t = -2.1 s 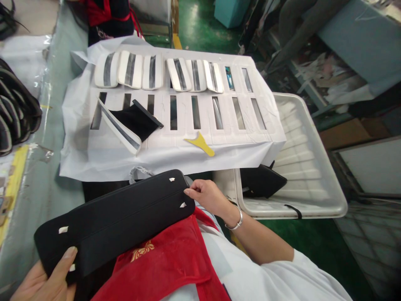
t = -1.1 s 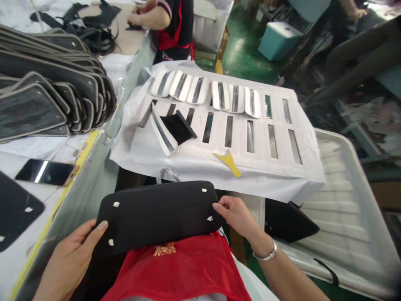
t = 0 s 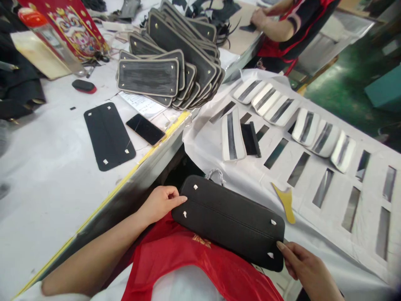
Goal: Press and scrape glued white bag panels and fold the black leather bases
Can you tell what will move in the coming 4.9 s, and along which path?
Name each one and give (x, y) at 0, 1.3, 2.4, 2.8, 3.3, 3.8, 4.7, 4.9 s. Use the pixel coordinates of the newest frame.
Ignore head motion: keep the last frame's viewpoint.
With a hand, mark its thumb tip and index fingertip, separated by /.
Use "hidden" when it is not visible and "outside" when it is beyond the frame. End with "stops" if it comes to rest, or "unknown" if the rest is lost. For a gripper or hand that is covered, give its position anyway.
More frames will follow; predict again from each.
black leather bag base with four studs: (229, 221) (227, 218) (225, 219) (224, 216) (220, 215) (217, 219) (219, 213) (219, 214)
left hand: (187, 198)/(175, 205) (184, 197)/(175, 204) (183, 195)/(173, 204) (184, 196)/(173, 200) (181, 197)/(172, 199) (171, 194)/(168, 207) (175, 210)/(165, 221) (175, 210)/(166, 222)
right hand: (275, 242)/(284, 261) (272, 241)/(282, 259) (273, 240)/(285, 259) (261, 217)/(266, 217) (179, 213)/(187, 178) (178, 211)/(186, 179) (184, 199)/(186, 178) (184, 195)/(186, 178)

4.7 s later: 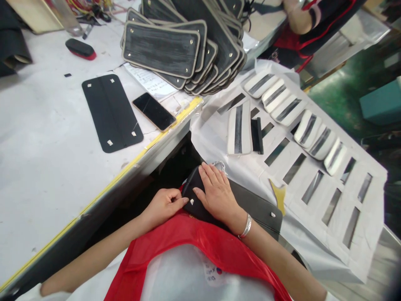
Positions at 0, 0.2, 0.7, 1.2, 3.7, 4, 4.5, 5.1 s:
black leather bag base with four studs: (232, 205) (232, 205) (233, 212) (234, 209) (246, 223) (253, 225) (255, 220) (248, 224)
left hand: (188, 199)/(176, 208) (187, 199)/(177, 209) (189, 202)/(176, 206) (188, 200)/(176, 203) (264, 200)/(258, 191) (295, 219)/(280, 213) (290, 217)/(280, 214) (288, 222)/(279, 215)
right hand: (196, 188)/(198, 168) (196, 185)/(198, 168) (195, 181)/(199, 163) (197, 174)/(198, 168) (295, 246)/(290, 238) (293, 228)/(286, 230) (287, 224)/(285, 231) (286, 252)/(284, 273)

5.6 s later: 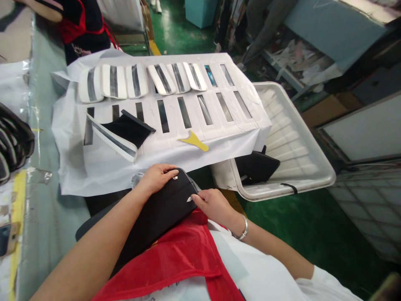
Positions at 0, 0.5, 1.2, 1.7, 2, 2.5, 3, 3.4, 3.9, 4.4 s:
black leather bag base with four studs: (144, 217) (139, 218) (141, 218) (141, 217) (139, 224) (137, 226) (137, 224) (137, 221) (145, 216) (144, 217)
left hand: (178, 170)/(179, 170) (186, 207)/(196, 199) (190, 215)/(197, 200) (197, 224)/(199, 200) (174, 225)/(173, 201) (173, 225)/(175, 212) (176, 226)/(181, 218) (154, 203)/(153, 192) (157, 187)/(158, 180) (161, 181)/(165, 176)
right hand: (192, 195)/(202, 208) (197, 201)/(201, 212) (195, 207)/(196, 217) (203, 196)/(202, 199) (195, 205)/(192, 191) (186, 215)/(181, 209) (187, 214)/(182, 211) (185, 192)/(180, 187) (166, 177)/(164, 171) (170, 177)/(168, 170)

